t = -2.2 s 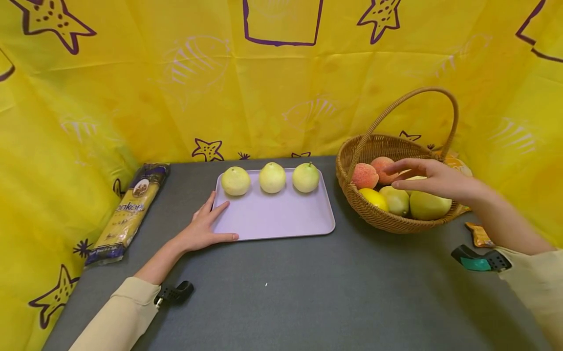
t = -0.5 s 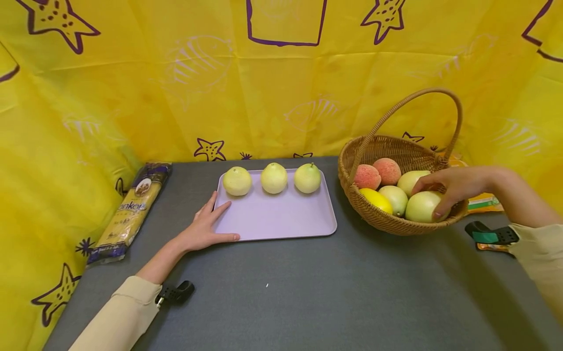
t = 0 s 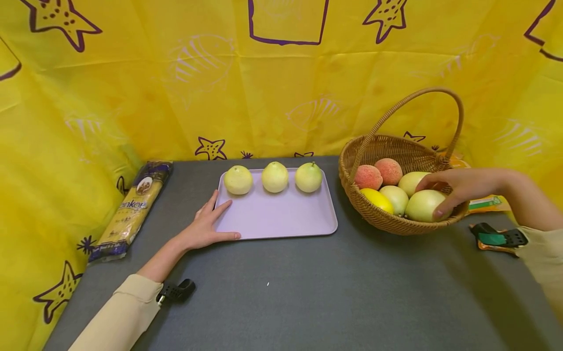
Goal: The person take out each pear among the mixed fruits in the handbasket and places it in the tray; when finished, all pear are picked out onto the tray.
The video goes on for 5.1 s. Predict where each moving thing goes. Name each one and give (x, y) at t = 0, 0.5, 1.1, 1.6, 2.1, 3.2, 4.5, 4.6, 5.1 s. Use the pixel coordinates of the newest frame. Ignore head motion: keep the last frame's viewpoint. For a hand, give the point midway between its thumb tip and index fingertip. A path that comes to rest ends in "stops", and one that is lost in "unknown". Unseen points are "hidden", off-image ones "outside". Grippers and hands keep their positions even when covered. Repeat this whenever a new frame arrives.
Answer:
pale yellow-green pear: (428, 207) (418, 200) (405, 190) (385, 182) (352, 189) (283, 203) (240, 214) stops
right hand: (426, 202) (419, 193) (409, 185) (387, 177) (355, 183) (284, 200) (240, 212) (239, 213) (235, 215)

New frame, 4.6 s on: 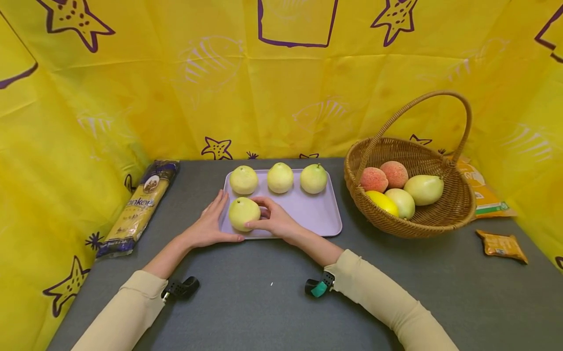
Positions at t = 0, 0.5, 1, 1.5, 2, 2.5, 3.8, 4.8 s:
right hand: (244, 213) (240, 214) (239, 215) (252, 212) (271, 210) (294, 210) (395, 168) (411, 169)

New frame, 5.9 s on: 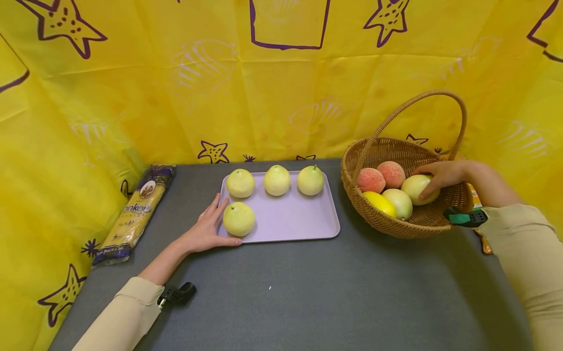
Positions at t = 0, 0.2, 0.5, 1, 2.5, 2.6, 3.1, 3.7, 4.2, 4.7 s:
pale yellow-green pear: (421, 189) (420, 189) (423, 189) (426, 187) (404, 185) (400, 185) (379, 190) (341, 204) (311, 214) (295, 220)
right hand: (414, 187) (415, 188) (416, 188) (420, 184) (399, 182) (396, 182) (373, 188) (335, 201) (307, 213) (291, 216)

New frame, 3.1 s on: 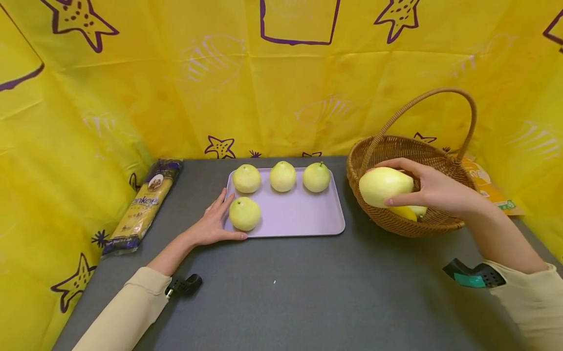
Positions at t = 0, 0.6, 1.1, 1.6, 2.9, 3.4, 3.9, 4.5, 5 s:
pale yellow-green pear: (386, 187) (348, 200) (317, 210) (301, 215) (285, 215) stops
right hand: (380, 185) (341, 197) (313, 209) (297, 212) (279, 213) (291, 208) (313, 203) (356, 194) (381, 185)

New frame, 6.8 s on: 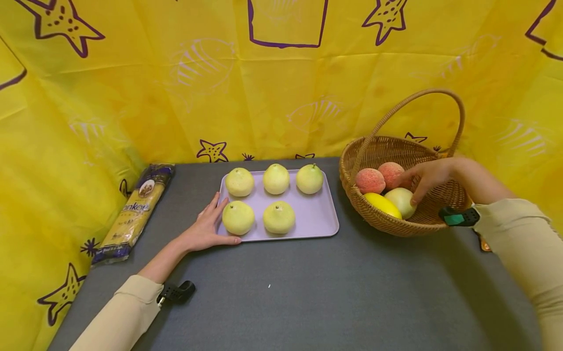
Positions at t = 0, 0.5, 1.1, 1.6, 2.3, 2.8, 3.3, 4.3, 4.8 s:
pale yellow-green pear: (401, 203) (403, 204) (410, 207) (413, 203) (414, 195) (410, 192) (401, 189) (367, 188) (340, 199)
right hand: (402, 196) (404, 200) (404, 208) (409, 202) (412, 191) (411, 188) (405, 185) (372, 188) (342, 197)

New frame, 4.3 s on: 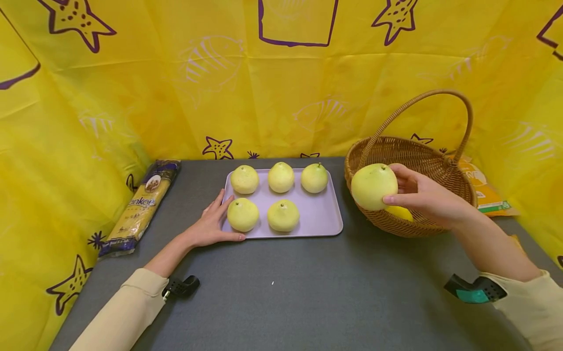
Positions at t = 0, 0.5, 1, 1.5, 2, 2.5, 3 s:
pale yellow-green pear: (374, 187) (347, 197) (328, 210) (323, 216) stops
right hand: (378, 187) (347, 196) (327, 210) (321, 215) stops

